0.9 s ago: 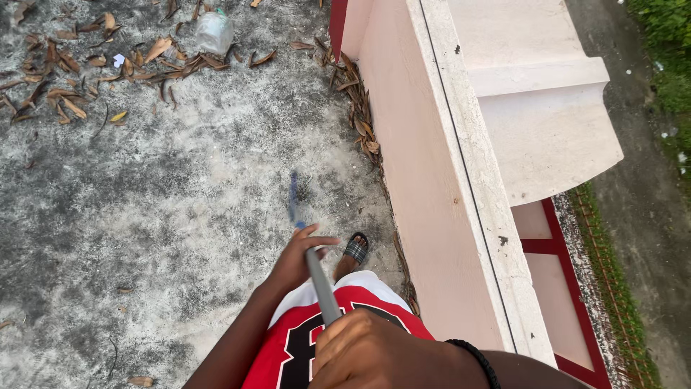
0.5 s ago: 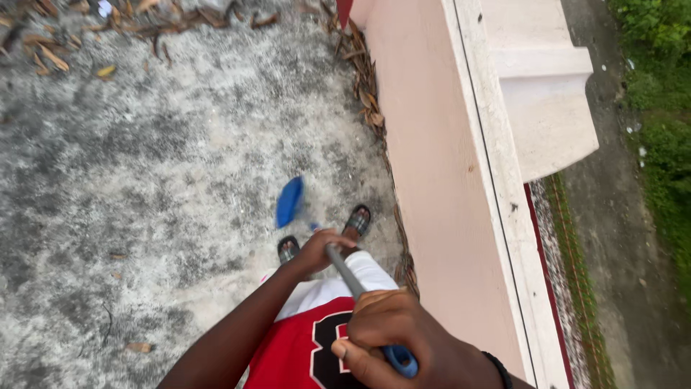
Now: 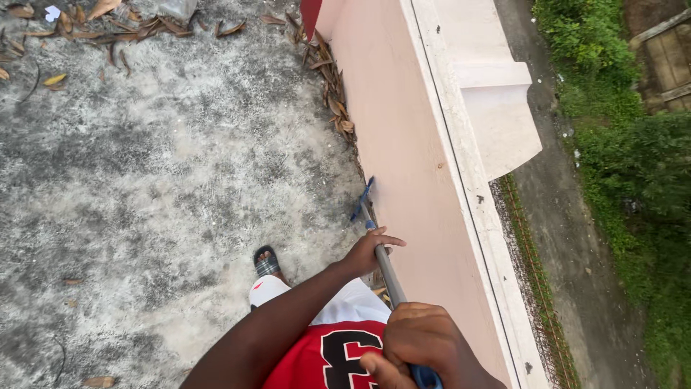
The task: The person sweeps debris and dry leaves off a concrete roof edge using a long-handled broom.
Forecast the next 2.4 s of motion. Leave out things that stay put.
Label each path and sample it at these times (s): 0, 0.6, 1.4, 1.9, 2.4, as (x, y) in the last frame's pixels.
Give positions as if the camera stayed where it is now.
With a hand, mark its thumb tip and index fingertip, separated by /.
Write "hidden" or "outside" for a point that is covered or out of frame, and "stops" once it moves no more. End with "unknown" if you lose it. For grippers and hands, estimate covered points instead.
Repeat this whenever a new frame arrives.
blue broom with long grey handle: (382, 257) (305, 289) (419, 321) outside outside
left hand: (388, 252)/(404, 247) (292, 265)/(296, 247) (412, 289)/(417, 277) (364, 332)/(366, 319) (291, 363)/(287, 378)
right hand: (367, 363)/(412, 372) outside outside outside outside

